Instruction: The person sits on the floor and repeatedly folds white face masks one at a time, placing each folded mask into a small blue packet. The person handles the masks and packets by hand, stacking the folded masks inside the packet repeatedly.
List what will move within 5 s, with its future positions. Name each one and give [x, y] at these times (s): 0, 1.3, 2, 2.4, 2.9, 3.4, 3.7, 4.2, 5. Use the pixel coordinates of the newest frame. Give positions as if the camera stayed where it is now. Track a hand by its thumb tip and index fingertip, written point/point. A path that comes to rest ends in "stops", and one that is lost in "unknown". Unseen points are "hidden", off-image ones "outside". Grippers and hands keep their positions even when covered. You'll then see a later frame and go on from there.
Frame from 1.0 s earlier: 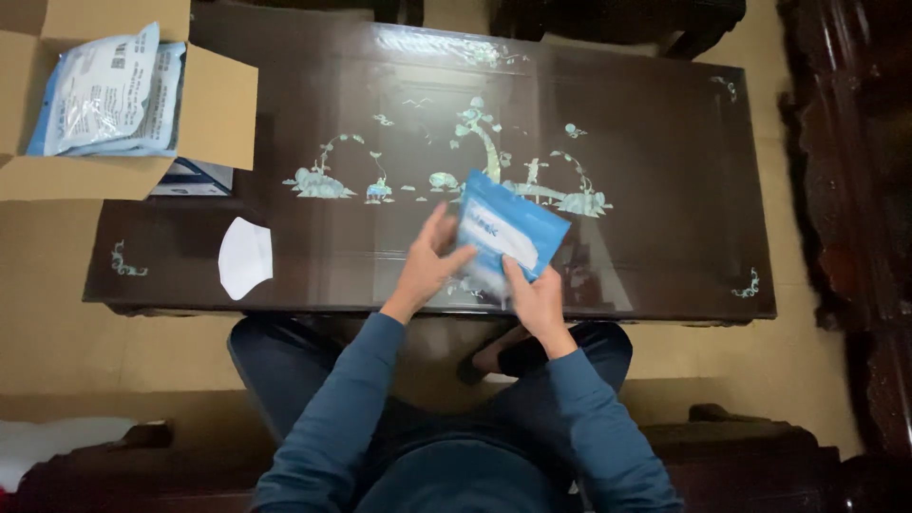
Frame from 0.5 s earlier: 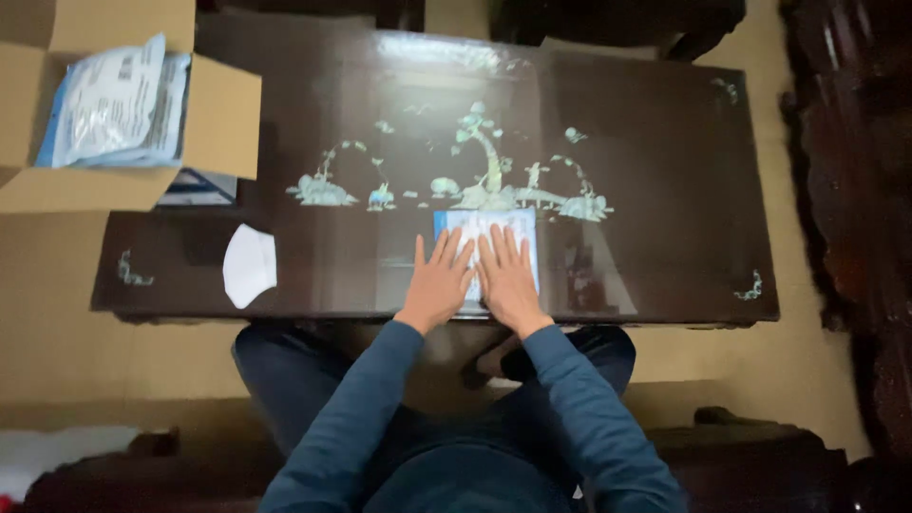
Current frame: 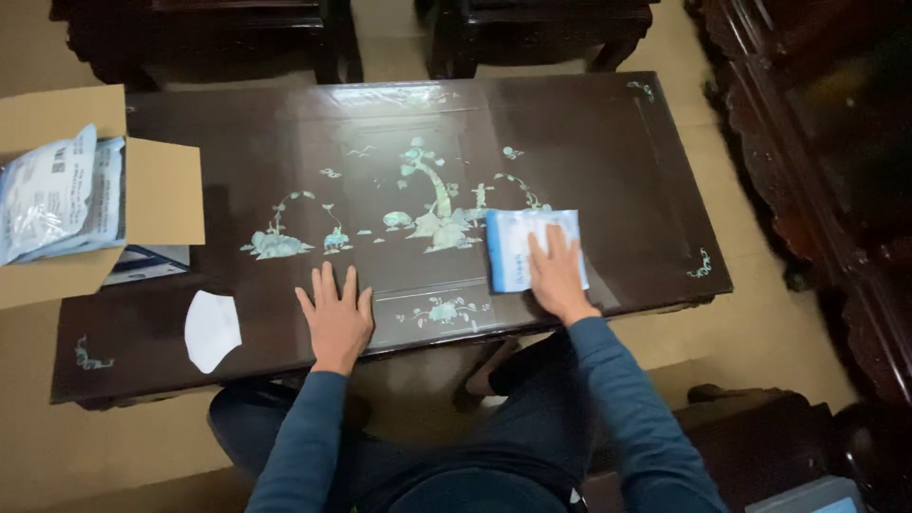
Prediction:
blue and white mask packet: [536, 251] [561, 248] [561, 248] [561, 248] [561, 248] [561, 248] [561, 248] [563, 247] [481, 266]
white face mask: [212, 329] [212, 327] [398, 287] [411, 286] [412, 266] [412, 304] [405, 295] [409, 297] [434, 300]
left hand: [370, 291]/[352, 269] [235, 328]/[193, 333] [397, 289]/[383, 276] [408, 283]/[398, 277] [411, 284]/[403, 280] [405, 297]/[409, 285] [407, 281]/[400, 277] [419, 281]/[415, 289] [439, 289]/[436, 291]
right hand: [531, 259]/[530, 237] [444, 288]/[445, 266] [407, 298]/[408, 287] [458, 248]/[425, 253] [419, 281]/[421, 281] [424, 292]/[428, 277] [420, 285]/[428, 272] [527, 253]/[550, 240] [466, 285]/[470, 283]

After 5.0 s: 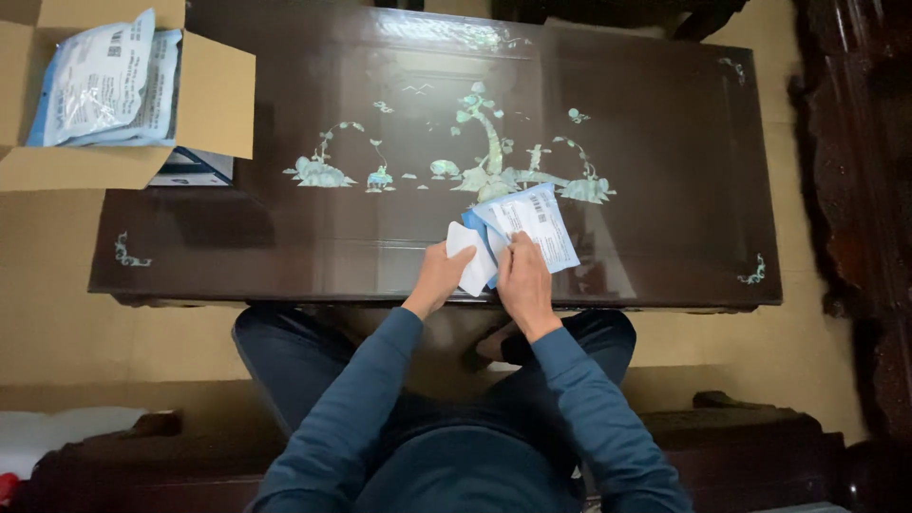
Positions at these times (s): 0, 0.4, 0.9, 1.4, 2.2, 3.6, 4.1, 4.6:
blue and white mask packet: [524, 232] [520, 235] [493, 244] [482, 251] [458, 236] [454, 235] [434, 239] outside
left hand: [476, 248]/[471, 250] [483, 243]/[475, 245] [484, 234]/[485, 252] [462, 240]/[458, 252] [452, 242]/[434, 209] [445, 238]/[401, 200] [416, 242]/[410, 240] outside
right hand: [505, 249]/[510, 248] [501, 252]/[505, 251] [464, 272]/[472, 271] [495, 257]/[503, 240] [472, 236]/[493, 202] [477, 248]/[516, 233] [429, 304]/[434, 263] [476, 252]/[500, 227]

